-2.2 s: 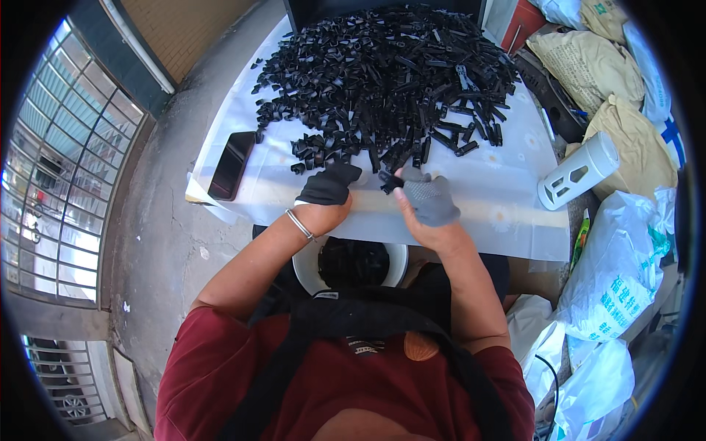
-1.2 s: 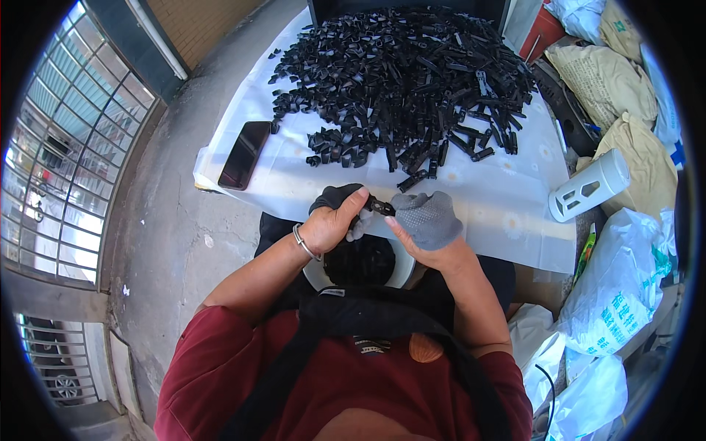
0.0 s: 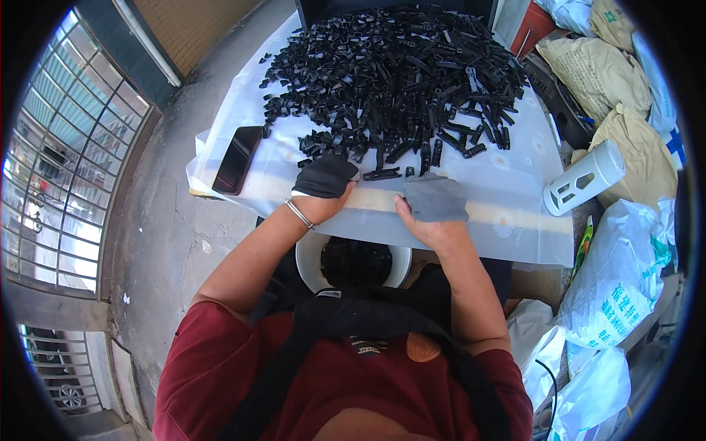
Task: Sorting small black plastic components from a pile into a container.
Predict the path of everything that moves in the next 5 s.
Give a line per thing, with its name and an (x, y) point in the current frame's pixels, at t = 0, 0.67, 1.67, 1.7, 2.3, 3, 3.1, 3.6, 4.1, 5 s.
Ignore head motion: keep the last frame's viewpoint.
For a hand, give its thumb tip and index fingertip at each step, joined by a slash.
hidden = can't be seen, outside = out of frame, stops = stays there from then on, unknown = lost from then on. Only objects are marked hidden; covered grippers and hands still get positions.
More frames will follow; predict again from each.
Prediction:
long black plastic clip: hidden (393, 179) (367, 241) (367, 241) (375, 207) (362, 230) hidden hidden hidden hidden
long black plastic clip: (382, 174) (382, 174) (382, 174) (382, 174) (382, 174) (382, 174) (374, 175) (376, 179) (368, 209) (361, 217)
left hand: (351, 181)/(348, 170) (348, 190)/(348, 180) (366, 237)/(381, 206) (366, 235)/(381, 207) (354, 189)/(359, 211) (344, 179)/(337, 177) (343, 161)/(335, 156) (342, 177)/(337, 158) (368, 208)/(368, 180) (357, 205)/(355, 219)
right hand: (399, 198)/(412, 189) (402, 191)/(404, 179) (372, 250)/(367, 227) (372, 250)/(367, 228) (384, 219)/(390, 209) (376, 213)/(381, 201) (384, 184)/(389, 172) (391, 195)/(389, 183) (369, 224)/(370, 207) (360, 231)/(368, 219)

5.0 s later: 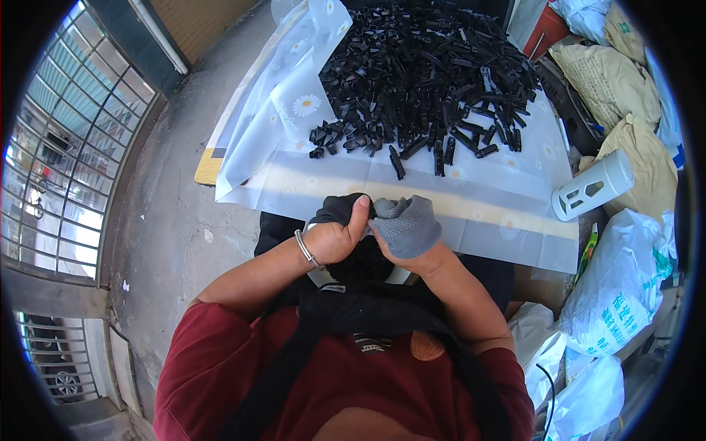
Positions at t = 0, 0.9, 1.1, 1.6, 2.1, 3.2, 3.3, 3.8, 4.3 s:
long black plastic clip: (397, 162) (386, 175) (383, 179) (379, 190) (384, 194) hidden hidden hidden hidden
long black plastic clip: (439, 159) (439, 159) (439, 159) (439, 159) (439, 159) (421, 163) (419, 163) (381, 203) (379, 199)
small curved black plastic piece: hidden hidden (350, 167) (372, 188) (372, 186) hidden hidden hidden hidden
left hand: (368, 200)/(365, 213) (330, 160)/(331, 147) (343, 162)/(343, 146) (376, 179)/(383, 176) (366, 171)/(366, 197) (352, 161)/(353, 150) (350, 164)/(351, 150) (374, 198)/(371, 183) (363, 179)/(363, 198)
right hand: (370, 226)/(378, 214) (396, 188)/(393, 168) (385, 194)/(387, 175) (385, 203)/(389, 186) (392, 208)/(397, 194) (422, 169)/(429, 157) (420, 174)/(425, 159) (377, 217)/(381, 201) (387, 215)/(394, 201)

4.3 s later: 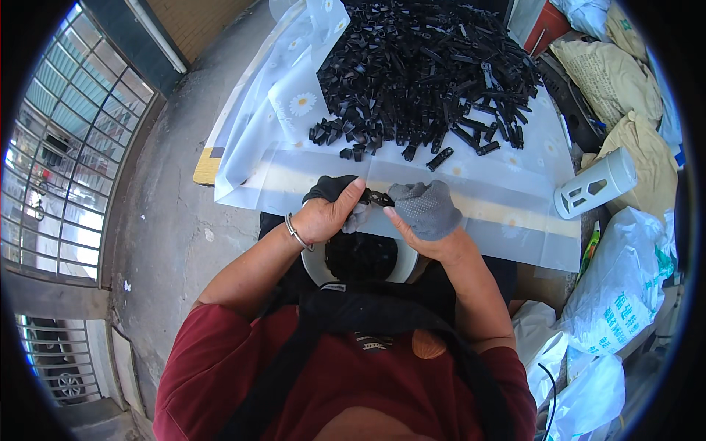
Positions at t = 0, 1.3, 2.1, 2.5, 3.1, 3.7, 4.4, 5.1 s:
long black plastic clip: (440, 159) (395, 176) (385, 196) (388, 199) (369, 233) hidden hidden hidden
long black plastic clip: hidden (431, 148) (431, 148) (431, 148) (431, 148) (400, 170) (370, 199) (371, 202)
small curved black plastic piece: (346, 153) (350, 165) (372, 189) (374, 192) hidden hidden hidden hidden
small curved black plastic piece: hidden hidden hidden hidden hidden (349, 163) (361, 196) hidden
left hand: (362, 178)/(363, 197) (346, 163)/(347, 151) (365, 175)/(373, 188) (369, 175)/(372, 192) (346, 188)/(331, 184) (342, 163)/(344, 144) (360, 191)/(374, 194) (367, 187)/(367, 198)
right hand: (387, 214)/(394, 200) (407, 191)/(410, 174) (393, 208)/(397, 194) (395, 211)/(401, 199) (399, 186)/(403, 174) (403, 186)/(406, 173) (367, 210)/(370, 192) (368, 214)/(373, 208)

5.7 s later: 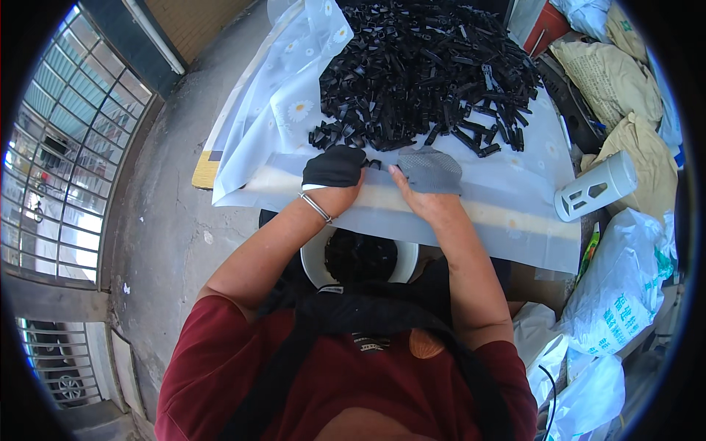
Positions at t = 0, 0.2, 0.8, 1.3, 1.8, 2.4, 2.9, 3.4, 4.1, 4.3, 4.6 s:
long black plastic clip: (408, 157) (408, 159) (403, 173) (383, 198) (379, 194) (377, 202) (371, 203) (348, 220) hidden hidden hidden
long black plastic clip: hidden hidden hidden hidden hidden hidden hidden hidden (399, 163) (384, 178) (374, 216)
small curved black plastic piece: (360, 166) (359, 164) (359, 179) (375, 201) (365, 188) hidden hidden hidden hidden hidden hidden
left hand: (362, 171)/(358, 158) (357, 174)/(355, 163) (358, 182)/(349, 173) (373, 205)/(374, 189) (353, 175)/(359, 198) (369, 188)/(364, 201) (363, 193)/(361, 203) (346, 162)/(336, 157) (327, 161)/(333, 151) (334, 174)/(340, 160) (368, 211)/(384, 187)
right hand: (394, 168)/(405, 163) (405, 176)/(417, 170) (406, 182)/(409, 165) (389, 200)/(387, 188) (387, 209)/(391, 192) (385, 216)/(381, 210) (380, 220)/(376, 211) (368, 219)/(366, 208) (399, 179)/(404, 171) (388, 188)/(387, 173) (376, 224)/(370, 204)

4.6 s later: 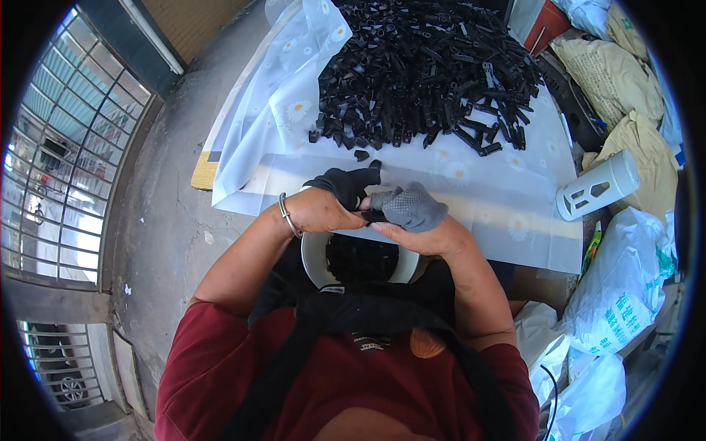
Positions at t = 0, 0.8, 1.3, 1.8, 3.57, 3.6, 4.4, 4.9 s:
long black plastic clip: (374, 216) (380, 194) (366, 217) hidden hidden hidden hidden hidden
long black plastic clip: hidden hidden hidden hidden hidden hidden (417, 178) (403, 209)
left hand: (369, 211)/(385, 187) (370, 173)/(366, 197) (357, 202)/(342, 210) (379, 153)/(378, 135) (274, 251)/(266, 259) (276, 255)/(268, 263) (343, 180)/(346, 170) (370, 188)/(367, 188)
right hand: (376, 225)/(370, 204) (390, 206)/(401, 199) (373, 224)/(377, 213) (416, 149)/(420, 130) (438, 161)/(444, 145) (438, 160)/(443, 144) (432, 189)/(433, 175) (393, 214)/(401, 197)

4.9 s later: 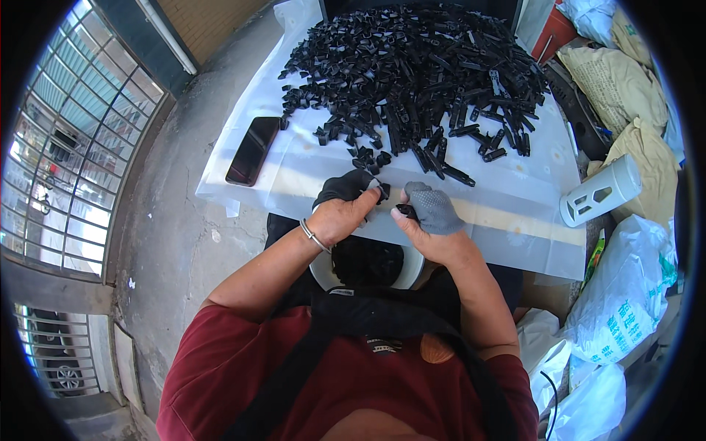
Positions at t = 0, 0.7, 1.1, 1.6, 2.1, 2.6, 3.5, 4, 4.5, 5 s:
long black plastic clip: (407, 211) (422, 201) (398, 214) (395, 209) (392, 211) (391, 215) hidden hidden hidden hidden
long black plastic clip: (459, 175) (459, 175) (459, 175) (459, 175) (459, 175) (459, 175) (441, 184) (428, 194) (398, 205) (395, 206)
small curved black plastic piece: (383, 192) (382, 195) (390, 211) (385, 203) (381, 203) hidden hidden hidden hidden hidden
small curved black plastic piece: hidden hidden hidden hidden (376, 181) (376, 181) (360, 180) (373, 186) (389, 202) (386, 200)
left hand: (376, 189)/(373, 189) (378, 191)/(380, 188) (389, 211)/(394, 216) (379, 187)/(381, 204) (374, 186)/(375, 210) (386, 200)/(377, 214) (354, 180)/(358, 172) (370, 187)/(365, 183) (395, 193)/(397, 207) (383, 185)/(381, 205)
right hand: (398, 215)/(406, 199) (426, 199)/(437, 187) (395, 223)/(402, 206) (406, 221)/(412, 212) (398, 226)/(400, 219) (397, 226)/(397, 219) (446, 194)/(451, 187) (425, 205)/(424, 186) (398, 217)/(402, 200) (404, 220)/(410, 211)

